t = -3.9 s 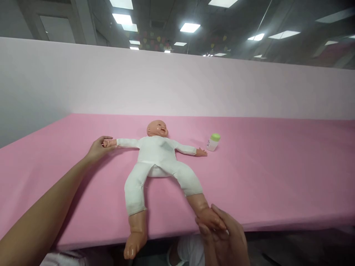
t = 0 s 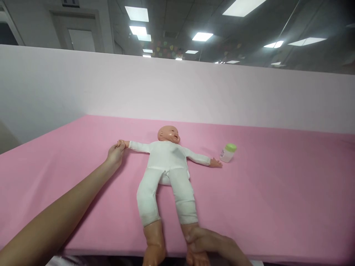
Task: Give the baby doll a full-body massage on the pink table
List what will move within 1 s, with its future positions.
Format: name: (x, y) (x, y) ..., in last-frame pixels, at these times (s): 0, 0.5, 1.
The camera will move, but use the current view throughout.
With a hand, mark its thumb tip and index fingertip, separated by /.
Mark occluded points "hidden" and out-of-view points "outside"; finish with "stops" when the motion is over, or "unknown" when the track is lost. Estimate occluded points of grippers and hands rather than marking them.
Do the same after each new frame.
left hand: (127, 141)/(125, 143) (142, 152)/(146, 147) (134, 147)/(134, 143)

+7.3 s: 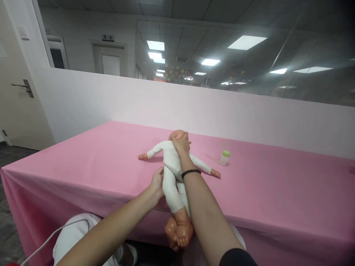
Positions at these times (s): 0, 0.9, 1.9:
right hand: (173, 136)/(187, 133) (172, 136)/(178, 138) (172, 147)/(172, 148)

